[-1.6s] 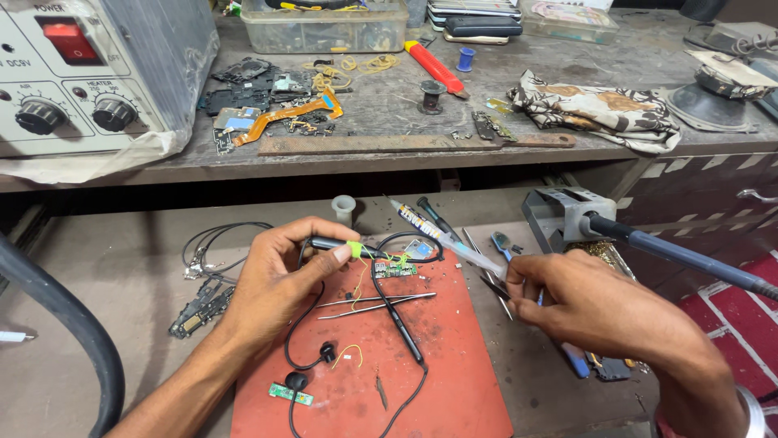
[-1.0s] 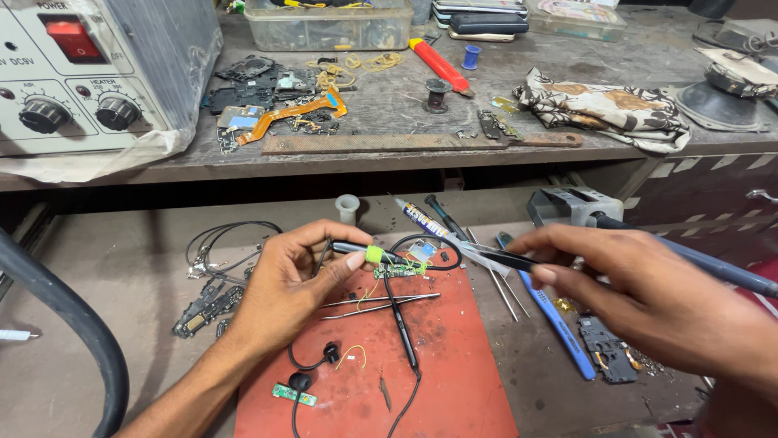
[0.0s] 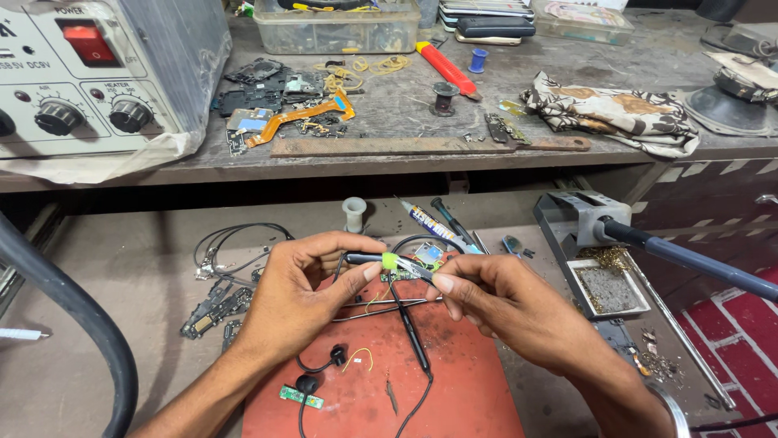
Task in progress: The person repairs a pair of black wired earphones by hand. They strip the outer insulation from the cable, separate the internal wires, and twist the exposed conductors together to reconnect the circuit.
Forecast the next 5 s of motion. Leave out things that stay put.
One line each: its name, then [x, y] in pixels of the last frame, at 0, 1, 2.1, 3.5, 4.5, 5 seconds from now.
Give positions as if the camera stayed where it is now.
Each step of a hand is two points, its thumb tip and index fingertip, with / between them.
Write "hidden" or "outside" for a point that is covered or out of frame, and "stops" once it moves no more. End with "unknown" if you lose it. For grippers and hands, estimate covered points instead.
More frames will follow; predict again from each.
black wired earphones with green tape: [389, 260] [390, 260] [382, 253] [378, 246] [384, 256] [389, 259]
black-handled tweezers: [428, 276] [445, 308] [395, 323] [540, 181] [526, 217] [536, 221]
thin yellow-green wire piece: [382, 293] [389, 291] [368, 283] [481, 195] [465, 249] [458, 272]
left hand: [377, 273]/[387, 250] [378, 276]/[384, 251] [372, 275]/[374, 241] [363, 263]/[371, 237] [367, 273]/[381, 245] [366, 276]/[383, 244]
right hand: [441, 283]/[443, 309] [430, 283]/[425, 308] [404, 332]/[411, 344] [541, 189]/[541, 188] [530, 235]/[536, 144] [490, 244]/[485, 238]

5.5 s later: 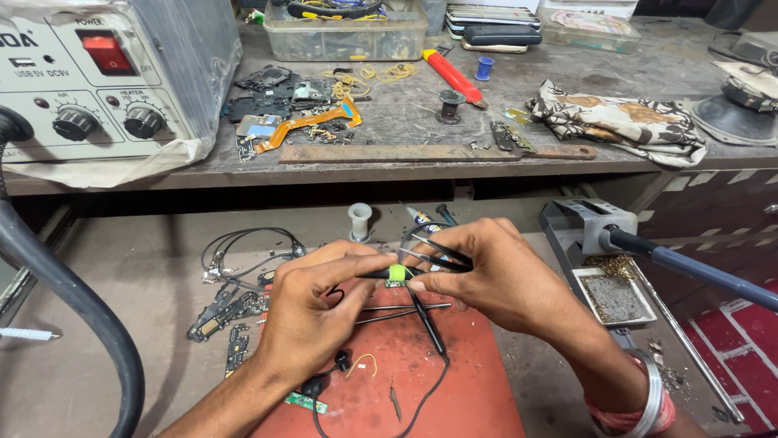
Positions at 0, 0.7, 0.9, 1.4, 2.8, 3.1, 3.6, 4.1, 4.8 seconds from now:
black wired earphones with green tape: [396, 273] [388, 282] [383, 291] [390, 281] [382, 255] [377, 252] [374, 251] [385, 257] [390, 260]
black-handled tweezers: [442, 255] [427, 274] [424, 279] [434, 269] [449, 248] [435, 260] [437, 255] [458, 237] [449, 255]
left hand: [370, 283]/[394, 249] [379, 281]/[379, 274] [376, 271]/[376, 273] [384, 293]/[392, 273] [364, 259]/[376, 254] [360, 254]/[372, 253] [359, 251]/[369, 251] [370, 276]/[378, 248] [366, 277]/[379, 257]
right hand: [412, 285]/[400, 262] [398, 297]/[407, 277] [401, 300]/[402, 282] [412, 293]/[404, 263] [417, 255]/[419, 243] [408, 278]/[417, 260] [411, 268]/[420, 256] [429, 243]/[425, 234] [416, 261]/[414, 243]

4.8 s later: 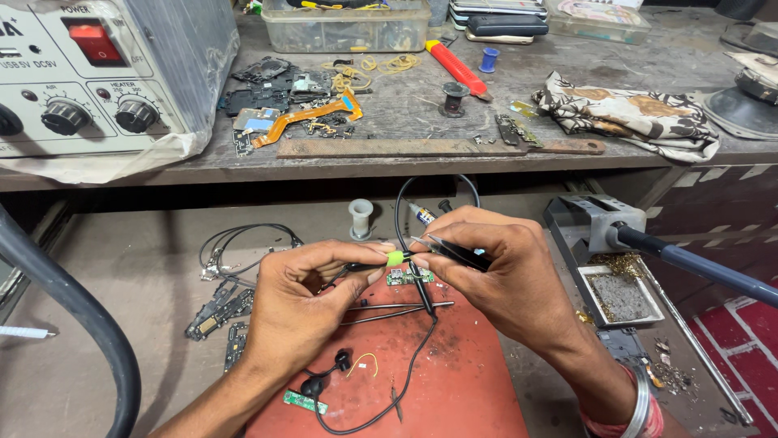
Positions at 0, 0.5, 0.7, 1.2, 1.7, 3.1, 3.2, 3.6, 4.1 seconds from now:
black-handled tweezers: [456, 253] [462, 250] [460, 244] [474, 234] [459, 256] [458, 245] [458, 245] [459, 247] [438, 276]
left hand: [371, 276]/[384, 255] [374, 276]/[381, 247] [373, 265]/[381, 244] [367, 256]/[379, 249] [373, 261]/[383, 252] [380, 270]/[388, 259] [381, 274]/[389, 261] [375, 267]/[386, 255] [361, 254]/[372, 250]
right hand: [422, 260]/[420, 241] [424, 247]/[425, 234] [428, 242]/[434, 224] [428, 243]/[433, 220] [410, 265]/[396, 252] [410, 273]/[401, 259] [406, 272]/[397, 259] [412, 270]/[399, 249] [398, 297]/[398, 279]

